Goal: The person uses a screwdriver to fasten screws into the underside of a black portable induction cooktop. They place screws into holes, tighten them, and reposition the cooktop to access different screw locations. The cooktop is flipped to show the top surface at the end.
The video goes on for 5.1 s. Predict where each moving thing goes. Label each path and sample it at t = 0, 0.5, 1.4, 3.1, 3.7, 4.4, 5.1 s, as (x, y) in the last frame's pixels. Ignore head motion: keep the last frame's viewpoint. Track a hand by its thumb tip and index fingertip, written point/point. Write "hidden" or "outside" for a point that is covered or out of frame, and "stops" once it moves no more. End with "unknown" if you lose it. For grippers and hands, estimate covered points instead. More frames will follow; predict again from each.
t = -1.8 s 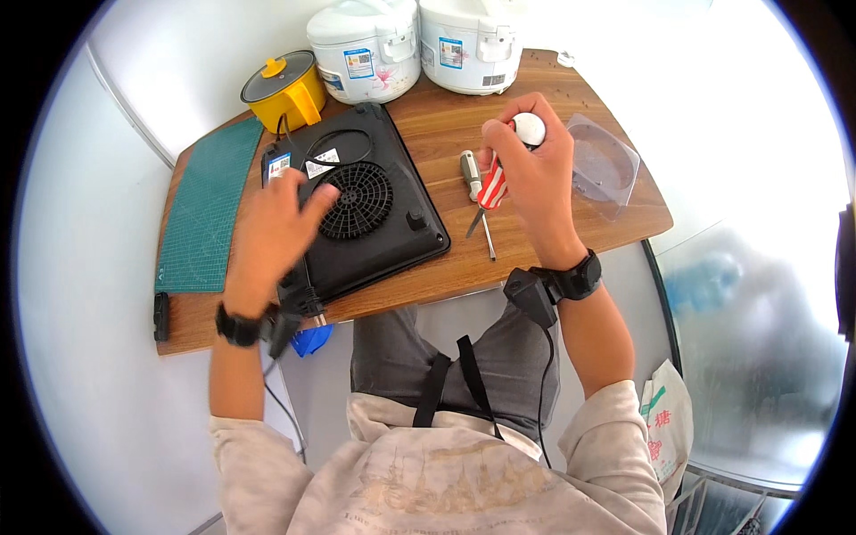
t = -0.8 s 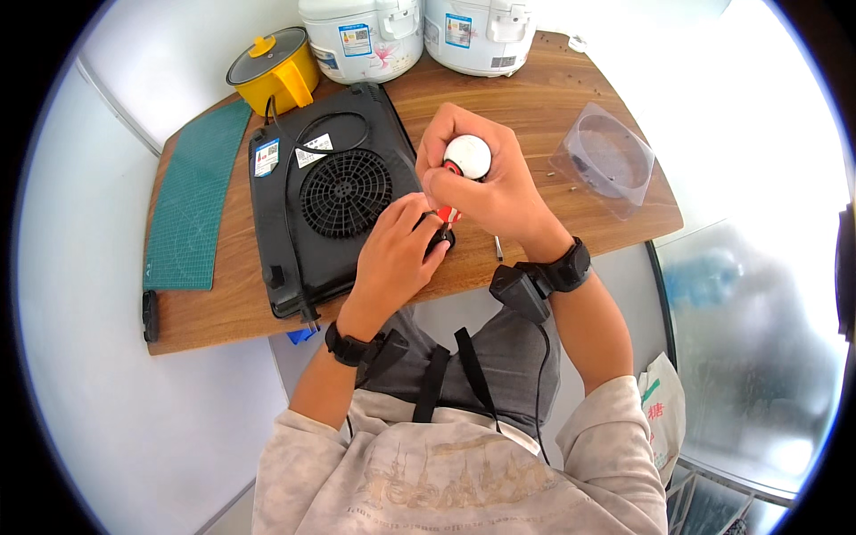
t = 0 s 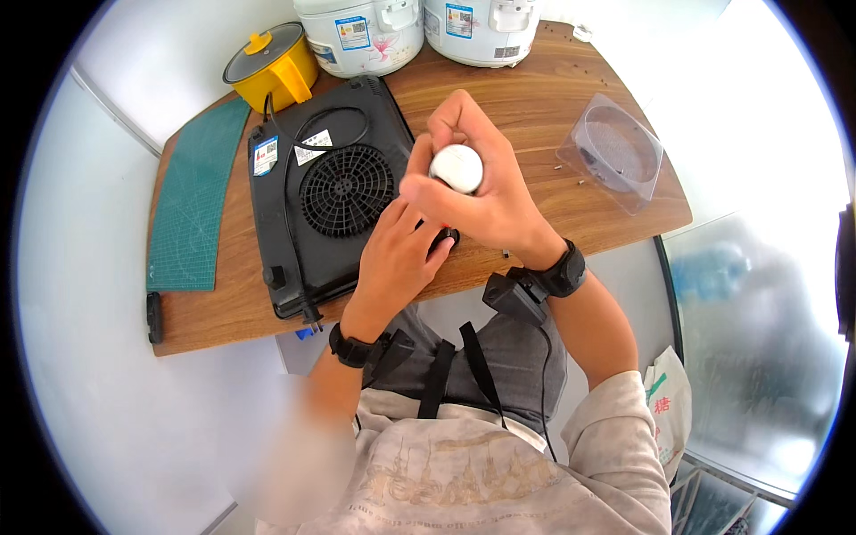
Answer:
left hand: (443, 243)/(444, 218) (443, 250)/(442, 221) (444, 236)/(440, 214) (432, 124)/(464, 90) (459, 191)/(435, 157) (477, 162)/(443, 177) (404, 206)/(404, 180)
right hand: (408, 183)/(427, 160) (424, 206)/(433, 153) (403, 178)/(439, 119) (508, 113)/(485, 77) (470, 108)/(475, 89) (457, 188)/(475, 128) (479, 160)/(467, 121)

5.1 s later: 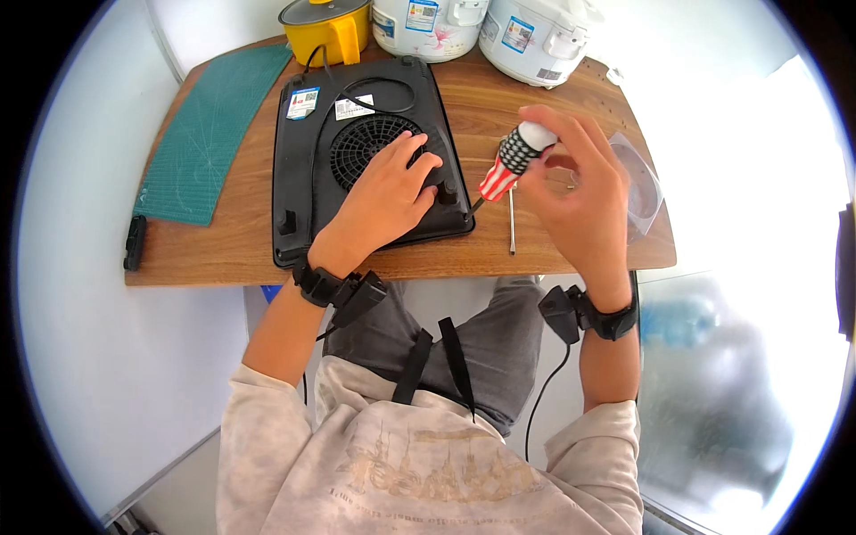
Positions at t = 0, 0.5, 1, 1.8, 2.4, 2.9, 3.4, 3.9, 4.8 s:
screwdriver with stars-and-stripes handle: (507, 167) (502, 180) (521, 184) (503, 171) (498, 163) (517, 180) (515, 179) (498, 164) (500, 158)
left hand: (427, 187)/(434, 162) (433, 190)/(441, 165) (441, 187)/(445, 163) (440, 194)/(450, 166) (438, 206)/(450, 173) unknown
right hand: (525, 160)/(526, 123) (504, 162)/(516, 132) (527, 175)/(549, 150) (508, 172)/(504, 144) (508, 162)/(501, 133) (551, 189)/(533, 151) (534, 194)/(516, 152) (516, 187)/(495, 138) (514, 186)/(511, 139)

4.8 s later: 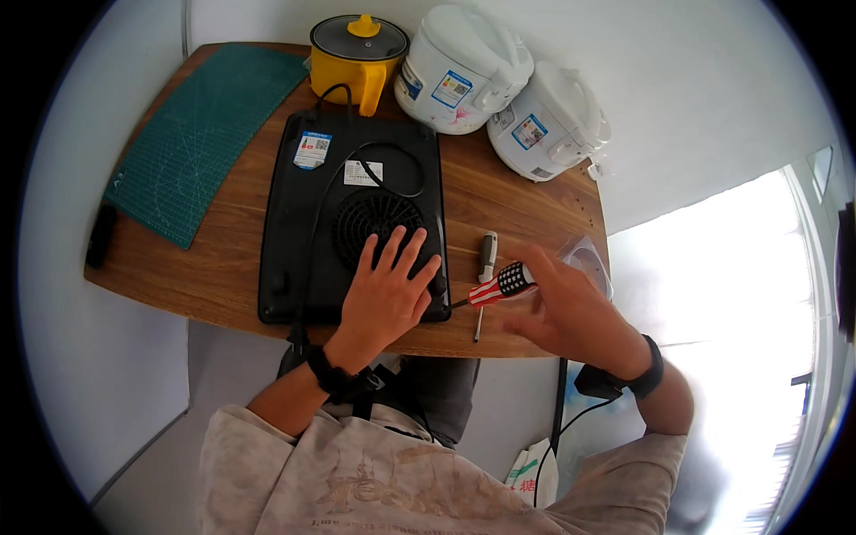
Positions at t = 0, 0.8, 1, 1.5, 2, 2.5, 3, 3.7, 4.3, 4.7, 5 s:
screwdriver with stars-and-stripes handle: (498, 286) (497, 296) (498, 298) (500, 295) (501, 300) (496, 295) (503, 301) (501, 298) (497, 297) (507, 299) (518, 304)
right hand: (504, 314)/(511, 271) (510, 317)/(519, 277) (495, 322)/(512, 281) (501, 319)/(514, 277) (500, 323)/(515, 282) (501, 321)/(509, 280) (500, 322)/(515, 281) (497, 322)/(513, 277) (501, 318)/(512, 274) (505, 313)/(516, 280) (521, 315)/(530, 285)

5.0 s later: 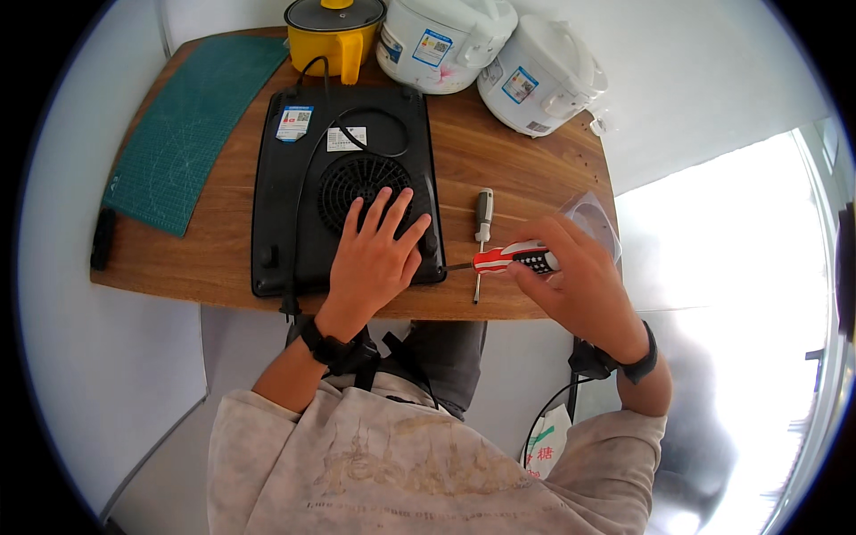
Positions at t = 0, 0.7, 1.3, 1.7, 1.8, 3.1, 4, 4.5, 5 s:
screwdriver with stars-and-stripes handle: (508, 259) (499, 263) (521, 286) (517, 292) (517, 292) (518, 254) (498, 264) (500, 260) (472, 251)
right hand: (512, 271)/(520, 238) (501, 275)/(510, 241) (516, 294)/(545, 275) (510, 300)/(541, 284) (510, 299)/(540, 284) (499, 246)/(529, 225) (473, 267)/(497, 222) (478, 272)/(486, 232) (459, 267)/(463, 223)

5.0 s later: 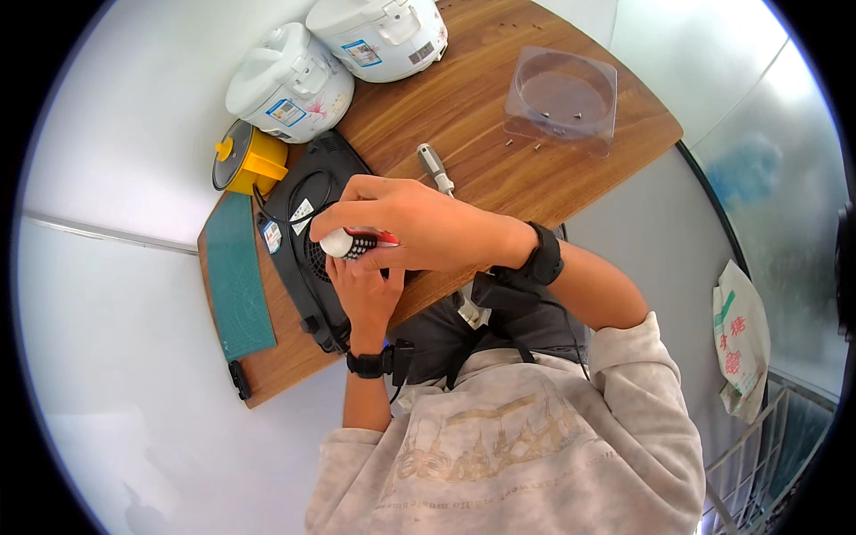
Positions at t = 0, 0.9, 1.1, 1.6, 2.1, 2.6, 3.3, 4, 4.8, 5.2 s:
screwdriver with stars-and-stripes handle: (364, 242) (362, 232) (371, 229) (362, 236) (368, 226) (375, 224) (395, 199) (420, 188) (412, 206) (408, 211)
left hand: (397, 258)/(380, 249) (396, 256)/(374, 237) (397, 256)/(379, 233) (399, 257)/(382, 239) (401, 253)/(385, 239) (399, 254)/(381, 233) (405, 248)/(388, 225) (398, 218)/(389, 208) stops
right hand: (366, 260)/(329, 237) (360, 240)/(323, 217) (357, 244)/(324, 212) (357, 240)/(320, 215) (362, 240)/(331, 214) (370, 238)/(331, 199) (391, 214)/(359, 172) (414, 205)/(399, 155) (406, 218)/(390, 176) (399, 226)/(380, 181)

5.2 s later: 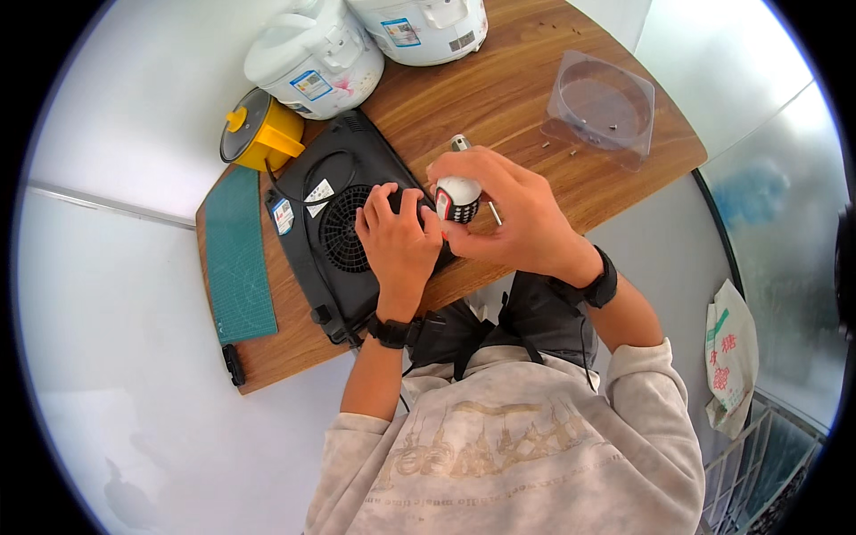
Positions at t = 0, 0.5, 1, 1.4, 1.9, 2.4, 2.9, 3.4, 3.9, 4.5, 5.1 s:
screwdriver with stars-and-stripes handle: (457, 207) (447, 206) (430, 216) (422, 228) (420, 219) (419, 213) (382, 214) (398, 221) (386, 243) (414, 252) hidden
left hand: (422, 211)/(416, 199) (423, 210)/(416, 199) (430, 220)/(404, 190) (440, 220)/(402, 188) (425, 235)/(407, 205) (423, 233)/(408, 183) (307, 169)/(360, 129) (364, 168)/(408, 147) (362, 165)/(401, 159) (415, 207)/(407, 179) (268, 210)/(262, 207)
right hand: (443, 222)/(432, 172) (440, 218)/(421, 172) (409, 233)/(383, 195) (424, 244)/(382, 210) (395, 222)/(415, 198) (411, 237)/(390, 193) (398, 268)/(360, 214) (386, 248)/(376, 209) (394, 252)/(370, 240) (392, 259)/(388, 220) (417, 236)/(406, 198)

